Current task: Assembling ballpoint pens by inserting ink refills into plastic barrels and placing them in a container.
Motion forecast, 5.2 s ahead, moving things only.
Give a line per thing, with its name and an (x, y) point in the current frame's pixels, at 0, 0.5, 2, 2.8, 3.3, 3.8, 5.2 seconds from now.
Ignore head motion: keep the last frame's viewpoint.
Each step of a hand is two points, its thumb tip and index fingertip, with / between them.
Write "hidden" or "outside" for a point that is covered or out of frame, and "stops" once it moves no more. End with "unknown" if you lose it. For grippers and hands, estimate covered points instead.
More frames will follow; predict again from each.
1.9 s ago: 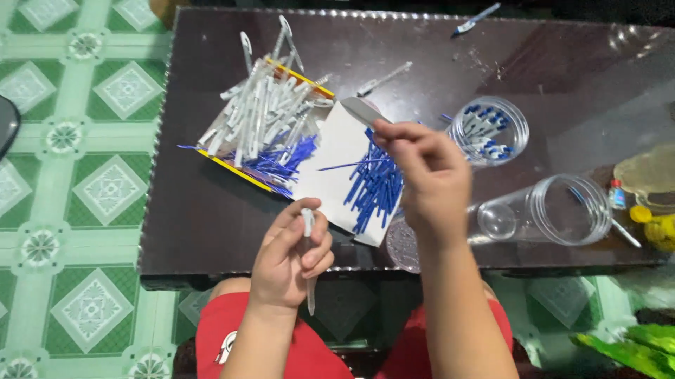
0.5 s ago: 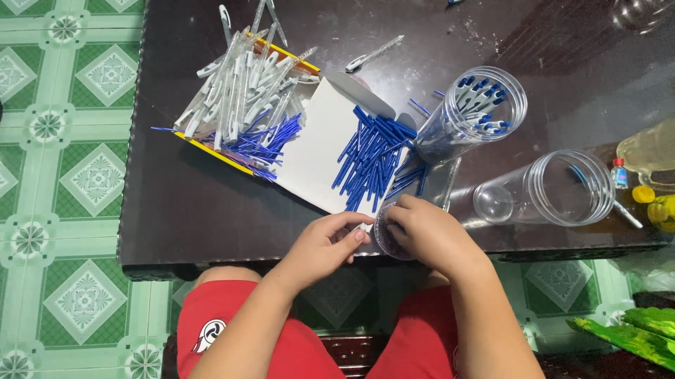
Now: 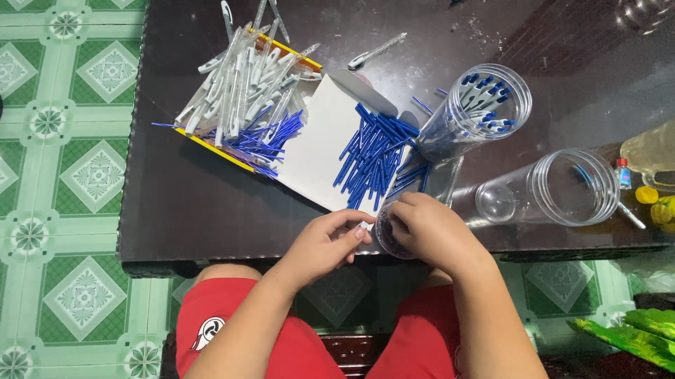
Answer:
clear pen barrel with white clip: (360, 228) (364, 228) hidden hidden hidden (356, 229) (343, 219)
thin blue ink refill: hidden hidden (412, 234) (379, 224) (377, 215) (376, 214) hidden
left hand: (362, 229)/(373, 220) (360, 223)/(372, 223) (375, 247)/(383, 247) (364, 233)/(373, 232) (361, 226)/(369, 228) (361, 227)/(370, 228) (354, 217)/(361, 206)
right hand: (393, 226)/(396, 223) (387, 218)/(380, 209) (504, 195)/(462, 219) (387, 192)/(362, 188) (381, 183)/(395, 182) (382, 187)/(396, 188) (378, 198)/(371, 191)

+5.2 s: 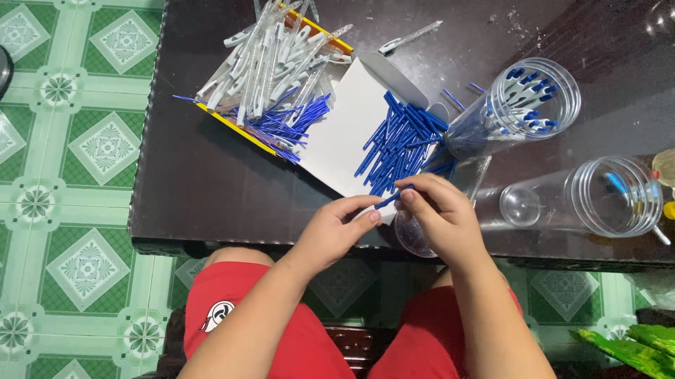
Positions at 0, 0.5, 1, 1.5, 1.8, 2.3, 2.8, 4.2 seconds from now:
clear pen barrel with white clip: (365, 212) (368, 225) (365, 218) (610, 74) hidden hidden hidden hidden
left hand: (377, 211)/(384, 200) (370, 233)/(372, 190) (372, 227)/(372, 201) (383, 220)/(388, 228) (387, 221)/(389, 233) (386, 229)/(390, 229) (381, 213)/(387, 222) (390, 239)/(398, 239)
right hand: (404, 194)/(397, 185) (380, 220)/(388, 235) (382, 211)/(387, 227) (674, 28)/outside (540, 45)/(552, 58) (299, 97)/(289, 87) (281, 94)/(281, 87) (409, 237)/(411, 219)

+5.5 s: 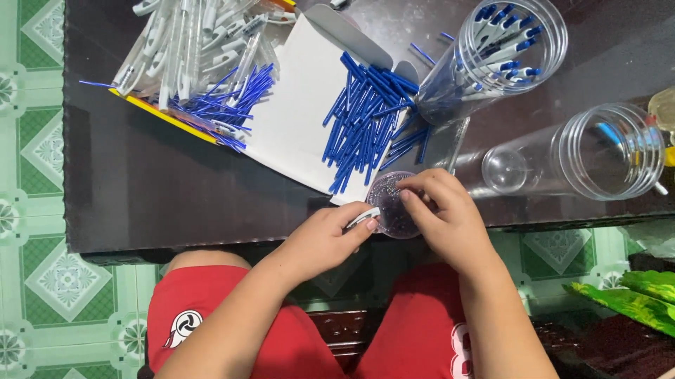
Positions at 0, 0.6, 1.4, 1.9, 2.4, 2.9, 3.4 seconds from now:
clear pen barrel with white clip: (359, 219) (358, 219) (333, 201) (299, 187) (304, 197) (298, 193) (313, 213)
thin blue ink refill: hidden hidden hidden hidden hidden (270, 109) (362, 223)
left hand: (370, 220)/(379, 220) (370, 221)/(387, 207) (339, 203)/(359, 193) (300, 189)/(319, 172) (309, 200)/(328, 185) (299, 194)/(322, 181) (307, 211)/(323, 214)
right hand: (403, 194)/(397, 187) (398, 203)/(391, 197) (361, 189)/(350, 166) (271, 108)/(252, 94) (267, 96)/(266, 100) (299, 110)/(306, 114) (384, 216)/(419, 241)

